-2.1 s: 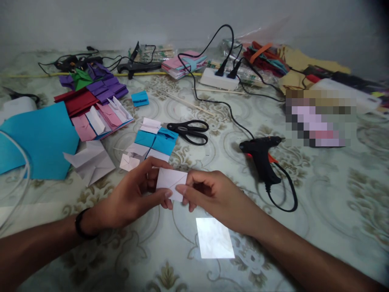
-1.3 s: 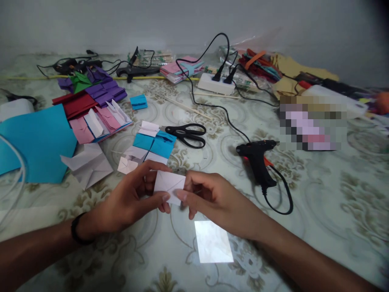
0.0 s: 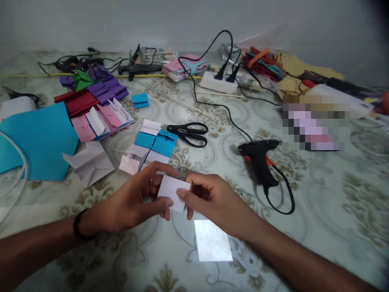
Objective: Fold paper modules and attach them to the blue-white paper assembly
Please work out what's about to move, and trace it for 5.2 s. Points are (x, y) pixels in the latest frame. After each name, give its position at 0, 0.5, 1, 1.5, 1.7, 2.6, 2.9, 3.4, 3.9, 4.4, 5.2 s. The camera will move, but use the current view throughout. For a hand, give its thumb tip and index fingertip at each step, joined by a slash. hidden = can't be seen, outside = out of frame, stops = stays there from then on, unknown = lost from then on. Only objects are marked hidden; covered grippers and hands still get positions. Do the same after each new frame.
small white folded paper module: (173, 193) (176, 195) (179, 194) (178, 196) (178, 196) (176, 209) (176, 204) (173, 188) (173, 177) stops
left hand: (173, 202)/(176, 177) (177, 202)/(178, 177) (178, 206)/(179, 180) (175, 209)/(179, 180) (174, 209)/(180, 180) (175, 218)/(186, 179) (176, 212)/(183, 175) (171, 186)/(171, 174) (171, 191)/(171, 169) (170, 187)/(173, 167) (171, 180)/(172, 169)
right hand: (171, 195)/(183, 203) (172, 200)/(172, 208) (176, 203)/(176, 207) (173, 201)/(176, 207) (173, 200)/(179, 208) (174, 195)/(179, 213) (171, 192)/(172, 203) (178, 185)/(180, 181) (177, 191)/(177, 171) (181, 182)/(178, 169) (180, 184)/(178, 169)

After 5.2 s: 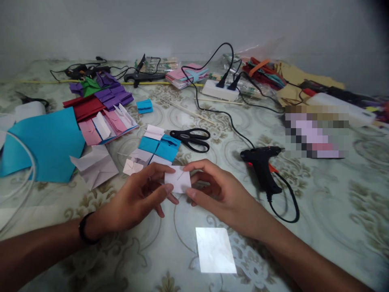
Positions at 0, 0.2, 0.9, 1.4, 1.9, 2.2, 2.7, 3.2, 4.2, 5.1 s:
small white folded paper module: (177, 180) (176, 180) (178, 181) (181, 201) (180, 215) (179, 212) (178, 216) (177, 214) (176, 220) (178, 219)
left hand: (175, 185)/(176, 174) (172, 178)/(174, 173) (174, 191)/(178, 173) (173, 197)/(176, 198) (165, 206)/(165, 218) (168, 209)/(165, 222) (166, 207)/(166, 218) (165, 203)/(165, 211) (164, 210)/(161, 214) (168, 216)/(165, 209)
right hand: (183, 189)/(182, 174) (182, 193)/(181, 174) (185, 181)/(184, 179) (188, 181)/(191, 193) (189, 210)/(188, 212) (185, 209)/(182, 213) (181, 210)/(181, 210) (181, 206)/(183, 207) (185, 214)/(185, 207) (186, 213)/(190, 213)

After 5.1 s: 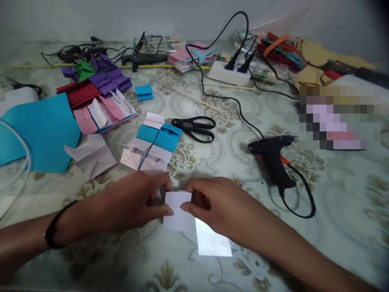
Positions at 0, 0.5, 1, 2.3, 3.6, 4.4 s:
small white folded paper module: (178, 211) (180, 202) (174, 197) (171, 199) (180, 197) (181, 196)
left hand: (167, 208)/(164, 201) (176, 196)/(167, 203) (180, 193)/(170, 201) (179, 198)/(168, 208) (178, 190)/(170, 206) (177, 189)/(159, 214)
right hand: (186, 205)/(190, 205) (184, 192)/(190, 193) (172, 192)/(182, 200) (172, 192)/(185, 206) (179, 185)/(196, 209) (180, 183)/(196, 218)

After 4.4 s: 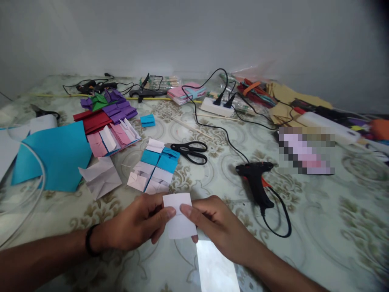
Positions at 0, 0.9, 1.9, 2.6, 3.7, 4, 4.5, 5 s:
small white folded paper module: (180, 216) (185, 212) (182, 213) (181, 216) (183, 223) (183, 226) (183, 227) (184, 231)
left hand: (177, 209)/(161, 232) (178, 210)/(168, 237) (173, 202)/(166, 216) (173, 204)/(170, 220) (176, 214)/(163, 227) (176, 219)/(160, 233) stops
right hand: (180, 204)/(193, 237) (185, 200)/(192, 217) (183, 203)/(182, 198) (180, 200)/(187, 210) (179, 211)/(186, 224) (180, 211)/(186, 224) (177, 215)/(189, 230) (178, 209)/(196, 232)

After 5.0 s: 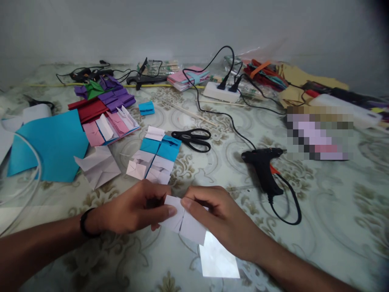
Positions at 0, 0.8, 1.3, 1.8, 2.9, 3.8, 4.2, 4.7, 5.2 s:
small white folded paper module: (185, 219) (184, 196) (185, 202) (180, 199) (179, 188) (177, 185) (179, 192) (179, 197) (178, 197)
left hand: (178, 211)/(162, 221) (177, 197)/(166, 208) (177, 206)/(164, 209) (176, 202)/(172, 214) (170, 195)/(171, 191) (173, 195)/(167, 199) (173, 192)/(164, 201) (175, 195)/(159, 205) (174, 194)/(161, 193)
right hand: (179, 197)/(198, 220) (175, 207)/(183, 226) (179, 219)/(189, 231) (179, 200)/(196, 216) (187, 192)/(184, 191) (180, 200)/(182, 197) (180, 193)/(187, 201) (178, 194)/(194, 205) (180, 191)/(196, 199)

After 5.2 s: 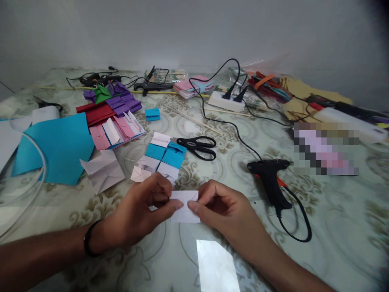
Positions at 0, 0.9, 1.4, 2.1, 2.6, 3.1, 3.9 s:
small white folded paper module: (185, 206) (183, 210) (182, 204) (180, 205) (186, 208) (187, 214) (185, 214)
left hand: (180, 203)/(167, 201) (187, 213)/(177, 229) (185, 204)/(177, 223) (182, 199)/(181, 225) (182, 206)/(178, 198) (184, 202)/(177, 216) (177, 215)/(190, 219)
right hand: (187, 201)/(203, 209) (180, 206)/(194, 223) (186, 199)/(200, 223) (187, 206)/(191, 202) (190, 201)/(194, 208) (191, 197)/(190, 186) (190, 209)/(188, 219)

